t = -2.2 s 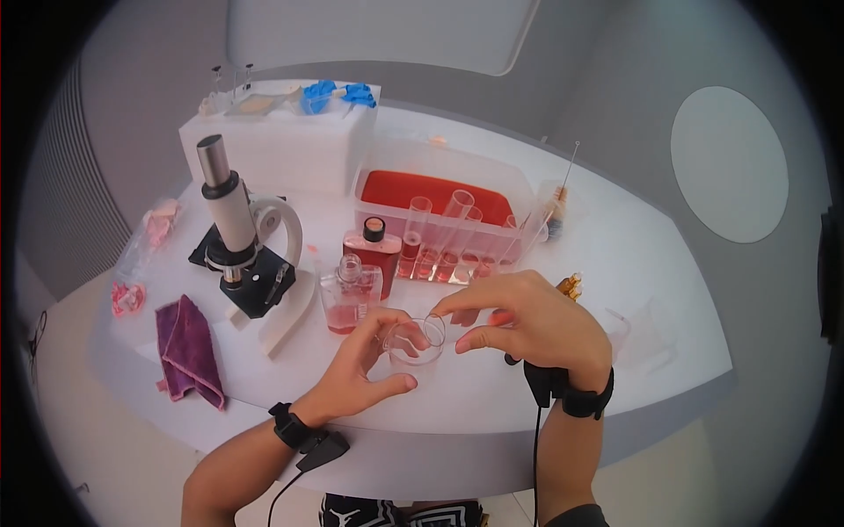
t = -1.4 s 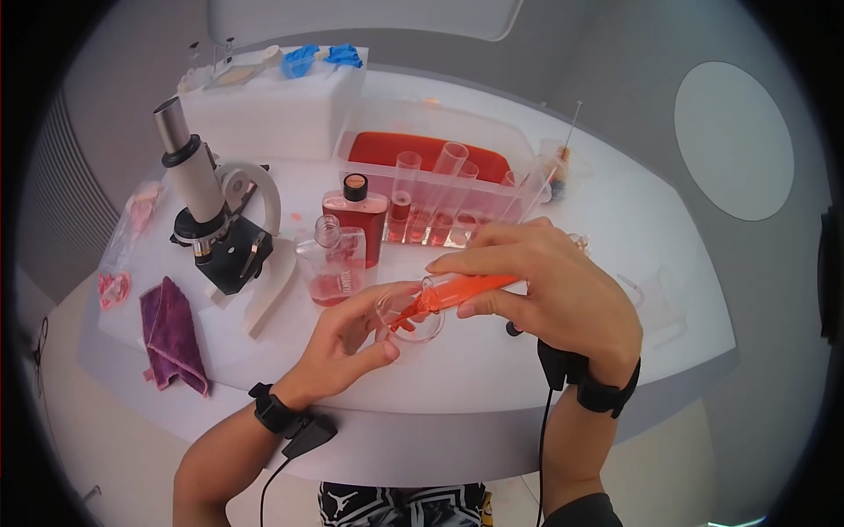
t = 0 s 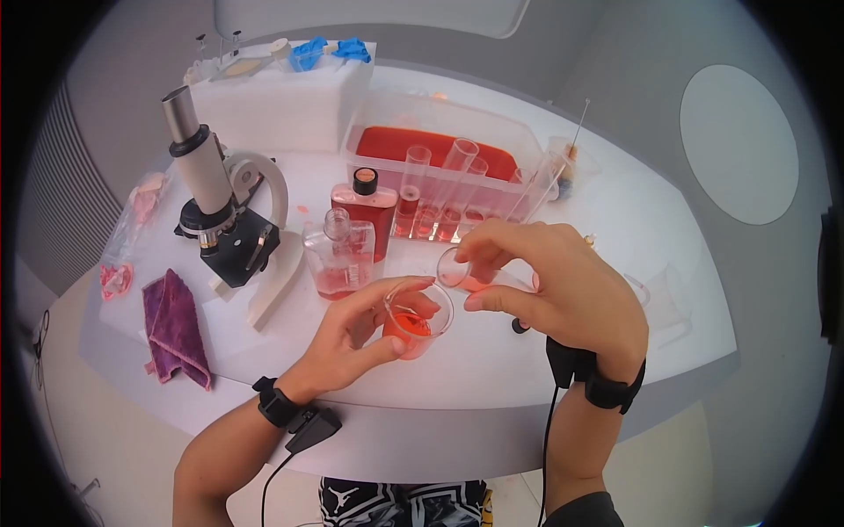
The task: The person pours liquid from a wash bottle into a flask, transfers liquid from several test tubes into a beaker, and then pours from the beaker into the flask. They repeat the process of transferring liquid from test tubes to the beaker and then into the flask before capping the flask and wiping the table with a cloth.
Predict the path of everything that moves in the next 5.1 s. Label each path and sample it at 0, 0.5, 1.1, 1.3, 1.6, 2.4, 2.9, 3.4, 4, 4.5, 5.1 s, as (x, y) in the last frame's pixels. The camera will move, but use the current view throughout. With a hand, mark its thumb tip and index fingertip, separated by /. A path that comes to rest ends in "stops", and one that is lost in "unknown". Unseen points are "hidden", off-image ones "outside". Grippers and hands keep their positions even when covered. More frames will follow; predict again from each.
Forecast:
large glass test tube: (468, 274) (500, 202) (508, 182) (506, 178) (492, 194) stops
slim glass test tube: (505, 206) hidden hidden hidden hidden (512, 205) (568, 169) (489, 250) (476, 257) (482, 254) (487, 262)
left hand: (414, 351)/(424, 276) (415, 351)/(426, 281) (415, 352)/(427, 286) (416, 354)/(429, 288) (417, 353)/(428, 287) (420, 356)/(433, 291) (413, 342)/(428, 284) (405, 332)/(420, 276) (408, 337)/(420, 280) stops
right hand: (472, 300)/(472, 262) (516, 201)/(527, 177) (521, 171)/(539, 141) (518, 171)/(536, 140) (505, 179)/(519, 149) (514, 196)/(529, 168) (571, 156)/(592, 134) (467, 277)/(442, 224) (454, 289)/(417, 253) (456, 295)/(416, 258) (456, 299)/(418, 263)

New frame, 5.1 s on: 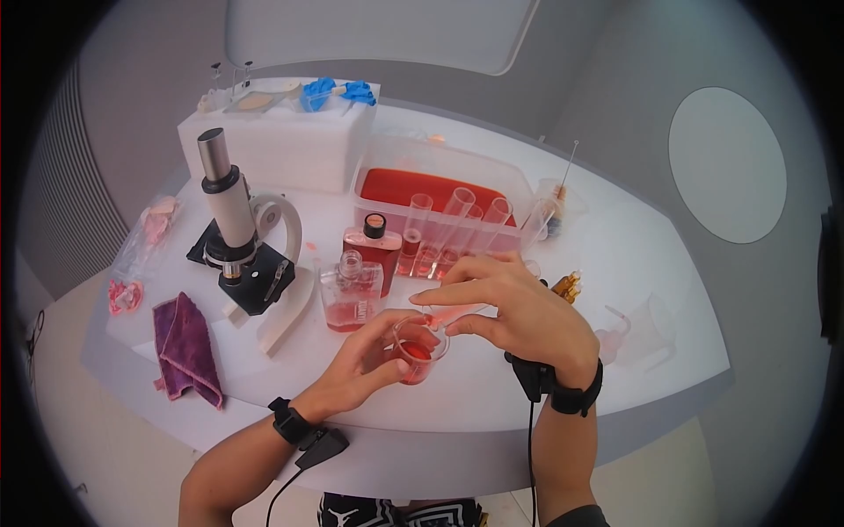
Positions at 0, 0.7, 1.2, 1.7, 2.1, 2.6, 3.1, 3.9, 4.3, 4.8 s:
large glass test tube: (485, 237) (485, 237) (485, 237) (485, 237) (485, 237) (483, 239) (535, 210) (484, 322) stops
slim glass test tube: (481, 300) (484, 295) (476, 299) (520, 237) (511, 245) (496, 248) stops
right hand: (455, 332)/(423, 301) (457, 334)/(418, 312) (468, 316)/(444, 277) (526, 231)/(537, 207) (511, 237)/(522, 209) (490, 238)/(503, 212) (535, 212)/(544, 188) (463, 341)/(439, 309) stops

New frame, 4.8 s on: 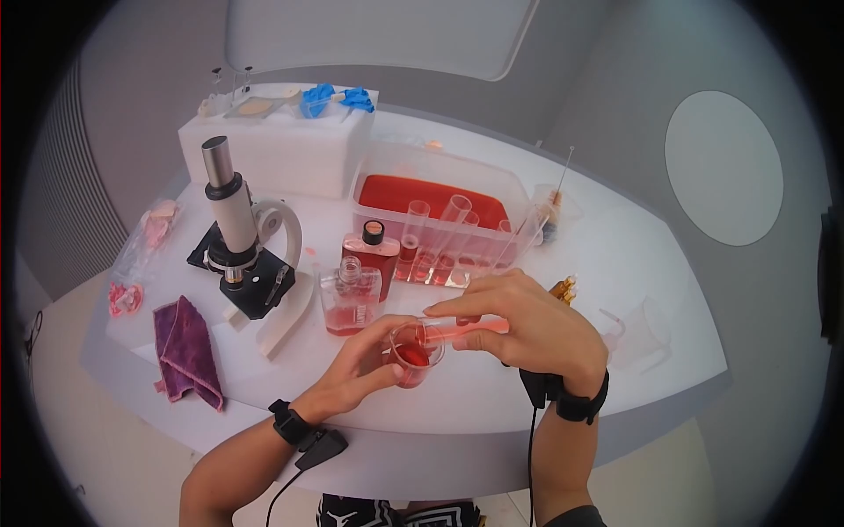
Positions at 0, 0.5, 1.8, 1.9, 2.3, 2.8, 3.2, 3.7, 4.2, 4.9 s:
small glass beaker: (415, 353) (415, 355) (415, 356) (416, 355) (415, 356) (416, 355) (419, 356) (414, 363) (406, 360) (397, 346)
large glass test tube: (480, 328) (479, 330) (501, 322) (497, 315) (496, 280) (495, 242) (479, 243) stops
slim glass test tube: (456, 246) (456, 246) (456, 246) (456, 246) (456, 246) (456, 246) (456, 246) (456, 246) (505, 178) (463, 317)
left hand: (410, 373)/(420, 322) (410, 375)/(421, 323) (411, 377)/(422, 329) (411, 377)/(422, 328) (413, 379)/(427, 329) (413, 378)/(426, 329) (413, 380)/(429, 331) (415, 382)/(431, 334) (406, 375)/(426, 328) (388, 364)/(408, 315)
right hand: (458, 347)/(437, 313) (459, 348)/(437, 316) (461, 354)/(438, 323) (458, 354)/(433, 318) (498, 276)/(502, 226) (501, 234)/(513, 198) (494, 239)/(499, 198) (466, 238)/(467, 206) (540, 160)/(545, 148) (444, 332)/(445, 281)

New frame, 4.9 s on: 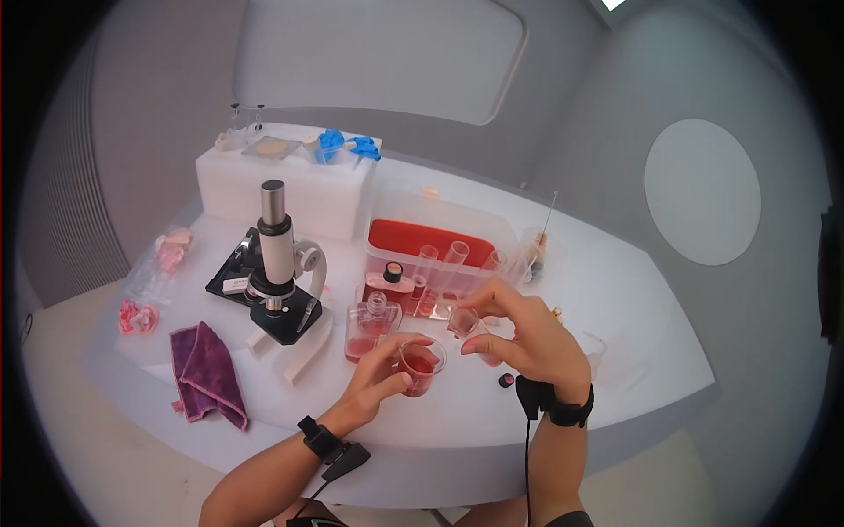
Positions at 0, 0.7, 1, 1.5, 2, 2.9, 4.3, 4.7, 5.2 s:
slim glass test tube: (476, 337) (458, 348) (463, 346) (466, 349) (463, 347) (471, 350) (480, 328) (494, 297) (484, 288)
right hand: (464, 347)/(464, 308) (452, 361)/(430, 339) (453, 361)/(431, 341) (452, 366)/(432, 341) (451, 366)/(433, 335) (455, 369)/(431, 338) (451, 364)/(425, 343) (488, 314)/(482, 273) (483, 268)/(495, 249)

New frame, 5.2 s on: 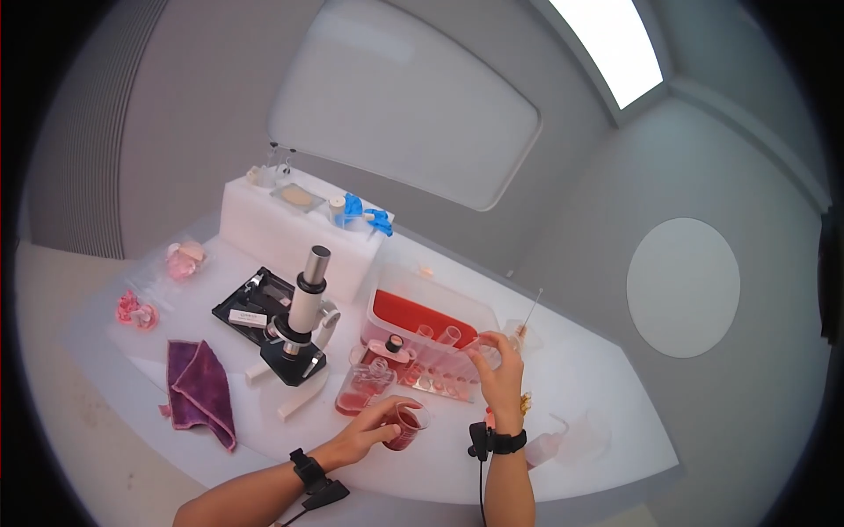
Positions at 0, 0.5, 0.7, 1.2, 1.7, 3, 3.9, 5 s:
small glass beaker: (404, 424) (402, 424) (404, 427) (404, 429) (403, 431) (406, 434) (411, 445) (410, 444)
slim glass test tube: (468, 368) (451, 356) (452, 356) (444, 364) stops
large glass test tube: (431, 356) (431, 356) (431, 356) (431, 356) (430, 358) (461, 428) stops
left hand: (402, 432)/(418, 406) (407, 446)/(419, 412) (412, 451)/(420, 417) (413, 455)/(422, 427) (411, 455)/(421, 428) (411, 459)/(420, 429) (413, 469)/(424, 435) (411, 472)/(423, 438)
right hand: (471, 351)/(483, 336) (456, 344)/(468, 329) (454, 340)/(465, 325) (463, 340)/(467, 323) (448, 355)/(450, 334) (440, 438)/(437, 409) (445, 445)/(433, 422) (440, 447)/(436, 418)

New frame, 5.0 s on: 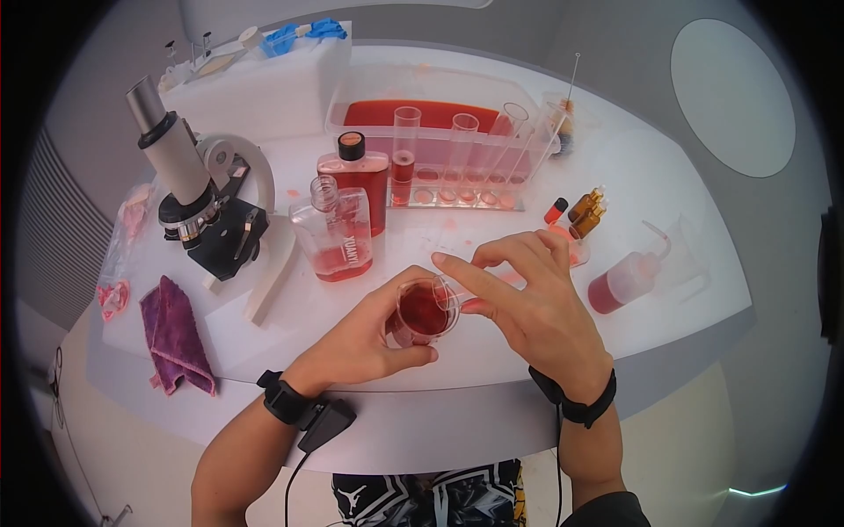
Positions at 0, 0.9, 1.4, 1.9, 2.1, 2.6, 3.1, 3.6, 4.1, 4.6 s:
large glass test tube: (508, 274) (527, 260) (519, 263) (471, 116) (439, 113) (435, 142) (436, 150) stops
glass test tube with dark red liquid: (404, 157) (404, 157) (404, 157) (404, 157) (404, 157) (404, 157) (404, 157) (405, 143) (429, 94) (505, 250)
right hand: (470, 311)/(447, 262) (495, 302)/(447, 276) (490, 298)/(463, 262) (470, 95)/(484, 54) (439, 85)/(451, 55) (436, 127)/(443, 89) (460, 173)/(456, 121) (416, 133)/(412, 97) (451, 79)/(460, 55) (524, 237)/(531, 209)

